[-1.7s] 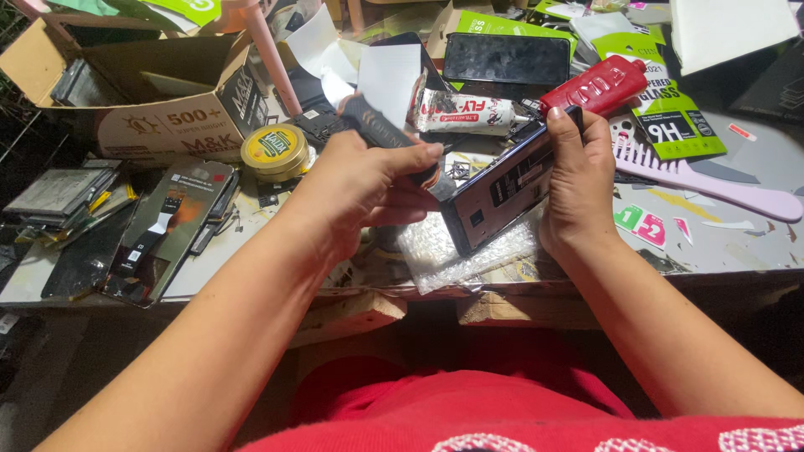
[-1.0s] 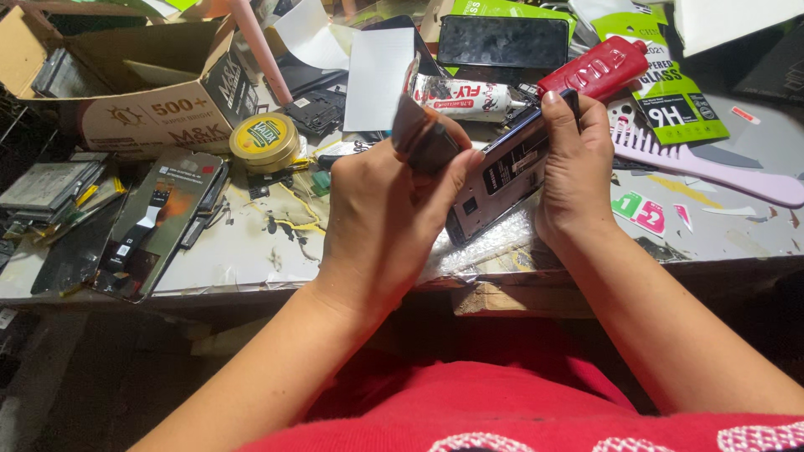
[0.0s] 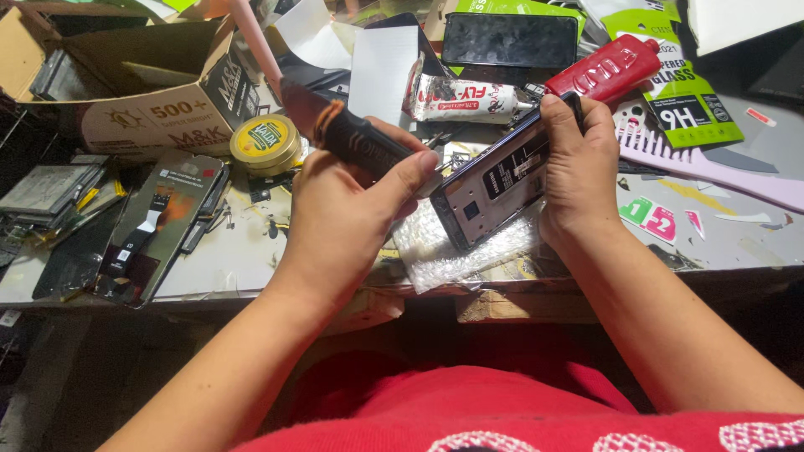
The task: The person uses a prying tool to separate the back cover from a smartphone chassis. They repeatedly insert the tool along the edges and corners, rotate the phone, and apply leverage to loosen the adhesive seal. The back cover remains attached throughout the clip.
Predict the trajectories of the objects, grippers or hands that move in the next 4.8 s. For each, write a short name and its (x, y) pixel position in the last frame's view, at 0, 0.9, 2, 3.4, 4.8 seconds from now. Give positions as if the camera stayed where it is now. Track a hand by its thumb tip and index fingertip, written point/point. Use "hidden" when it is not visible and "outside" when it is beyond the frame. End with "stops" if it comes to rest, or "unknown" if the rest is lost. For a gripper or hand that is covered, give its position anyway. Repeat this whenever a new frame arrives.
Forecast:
black and orange prying tool: (364, 146) (436, 166) (394, 106) (475, 196) (400, 113)
blue smartphone with exposed chassis: (502, 178) (503, 178) (503, 177) (513, 155) (499, 178)
left hand: (433, 156)/(425, 157) (465, 168)/(447, 160) (447, 137)/(442, 142) (458, 180)/(482, 154) (450, 125)/(445, 144)

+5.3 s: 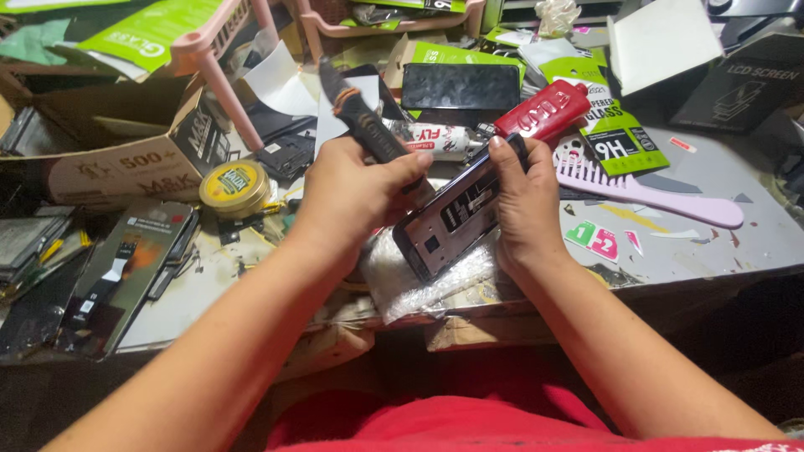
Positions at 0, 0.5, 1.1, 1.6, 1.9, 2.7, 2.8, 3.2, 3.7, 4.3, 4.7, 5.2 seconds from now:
black and orange prying tool: (374, 136) (370, 146) (374, 142) (424, 156) (397, 188) (369, 254) (371, 241) (409, 208) (467, 264) (360, 194) (317, 213) (343, 217)
blue smartphone with exposed chassis: (457, 212) (458, 212) (459, 212) (470, 212) (468, 207) (475, 210) (474, 210) (477, 210) (493, 186) (473, 208) stops
left hand: (431, 148)/(424, 163) (418, 161)/(412, 181) (419, 161)/(414, 179) (455, 188)/(426, 186) (441, 207)/(437, 199) (414, 267)/(407, 255) (415, 258)/(405, 246) (448, 235)/(426, 230) (434, 251)/(458, 231) (416, 203)/(413, 216) (368, 212)/(374, 205) (397, 224)/(391, 220)
right hand: (499, 142)/(503, 143) (500, 144)/(503, 144) (503, 144)/(505, 143) (508, 144)/(509, 142) (515, 143)/(515, 141) (523, 147)/(525, 146) (524, 146)/(526, 144) (523, 146)/(526, 146) (523, 147)/(528, 152) (519, 147)/(521, 146) (518, 144)/(520, 143) (510, 140)/(515, 143)

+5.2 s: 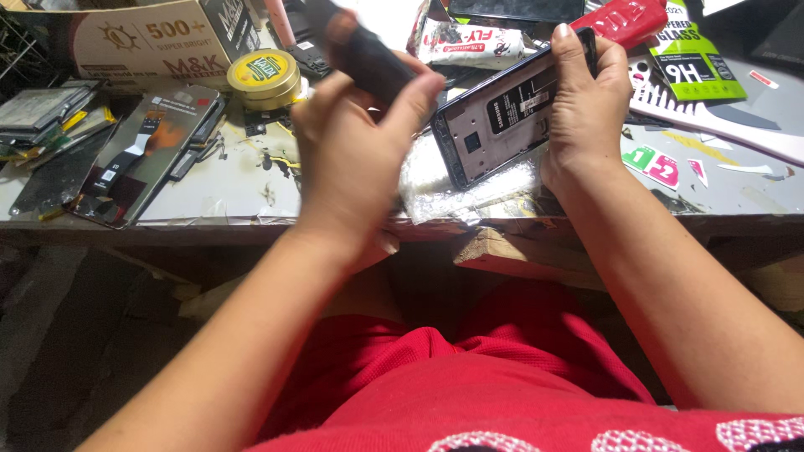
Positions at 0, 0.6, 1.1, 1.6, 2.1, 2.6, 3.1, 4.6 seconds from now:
black and orange prying tool: (374, 65) (344, 81) (405, 63) (408, 71) (422, 83) (396, 54) (444, 22) (455, 36)
blue smartphone with exposed chassis: (510, 113) (507, 116) (532, 105) (530, 103) (511, 107) (559, 91) (611, 71) (535, 155)
left hand: (435, 79)/(428, 79) (400, 76)/(409, 93) (472, 73)/(475, 97) (463, 74)/(464, 105) (479, 86)/(477, 126) (447, 40)/(468, 65) (513, 53)/(514, 25) (513, 90)/(504, 106)
right hand: (567, 30)/(571, 40) (571, 36)/(582, 44) (512, 169)/(492, 127) (488, 122)/(475, 101) (503, 161)/(470, 130) (590, 132)/(580, 95) (691, 79)/(705, 50) (573, 144)/(625, 107)

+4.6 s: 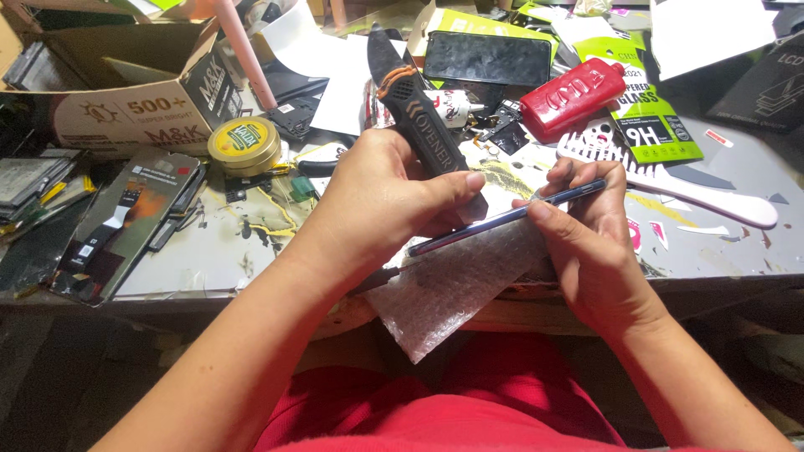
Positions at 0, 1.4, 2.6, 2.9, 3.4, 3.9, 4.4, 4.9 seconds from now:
black and orange prying tool: (425, 128) (461, 117) (460, 114) (479, 110) (524, 131) (529, 218) (490, 127) (533, 226)
blue smartphone with exposed chassis: (507, 220) (514, 212) (506, 206) (506, 204) (541, 194) (547, 185) (515, 200) (550, 187)
left hand: (479, 176)/(474, 186) (494, 183)/(476, 162) (509, 154)/(495, 170) (516, 160)/(477, 166) (537, 178)/(522, 155) (512, 211)/(529, 182) (538, 164)/(521, 136) (496, 208)/(544, 175)
right hand: (541, 211)/(586, 178) (537, 207)/(582, 175) (535, 203)/(578, 173) (532, 202)/(573, 173) (530, 202)/(575, 176) (519, 207)/(573, 180) (527, 205)/(574, 184) (521, 219)/(578, 178)

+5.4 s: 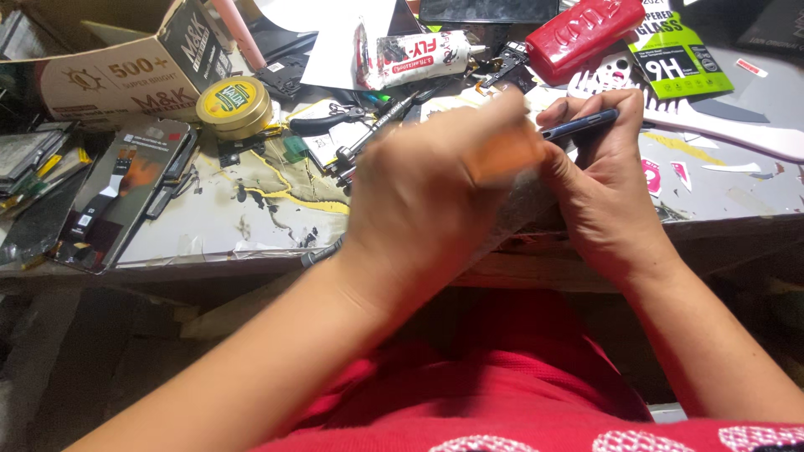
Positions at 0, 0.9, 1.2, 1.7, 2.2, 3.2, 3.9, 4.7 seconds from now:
black and orange prying tool: (502, 153) (376, 81) (384, 88) (402, 79) (409, 88) (455, 250) (355, 268) (308, 183)
blue smartphone with exposed chassis: (553, 132) (513, 155) (515, 155) (511, 158) (519, 160) (522, 142) (452, 176) (461, 175)
left hand: (521, 147)/(512, 128) (425, 126)/(424, 136) (424, 142)/(407, 121) (434, 129)/(429, 135) (437, 148)/(423, 125) (439, 194)/(450, 180) (388, 218)/(373, 205) (358, 189)/(357, 198)
right hand: (535, 148)/(584, 126) (503, 173)/(582, 116) (501, 168)/(582, 117) (497, 173)/(581, 114) (505, 179)/(588, 119) (507, 163)/(587, 110) (500, 172)/(501, 157) (408, 229)/(401, 195)

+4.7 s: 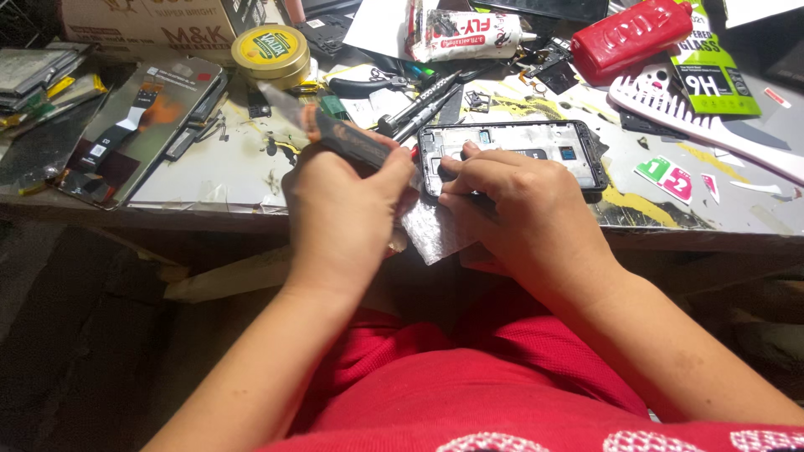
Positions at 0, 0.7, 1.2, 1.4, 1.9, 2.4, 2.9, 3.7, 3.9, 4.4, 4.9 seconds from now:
black and orange prying tool: (352, 142) (345, 150) (348, 144) (350, 137) outside (538, 13) (604, 46) outside outside outside outside
blue smartphone with exposed chassis: (515, 151) (519, 146) (510, 144) (486, 143) (557, 43) (601, 49) (595, 107) (568, 81) (557, 86) (545, 41) (560, 56)
left hand: (405, 155)/(400, 164) (398, 141)/(401, 155) (402, 136)/(402, 147) (405, 146)/(402, 157) outside outside (561, 104)/outside outside/(456, 1) (494, 5)/(451, 8) outside outside
right hand: (450, 202)/(447, 166) (454, 198)/(452, 166) (447, 229)/(448, 113) (449, 236)/(441, 98) (494, 76)/outside (522, 98)/outside (510, 129)/(575, 60) (481, 128)/(569, 2) (476, 140)/(568, 5) (460, 76)/outside (524, 3)/(587, 0)

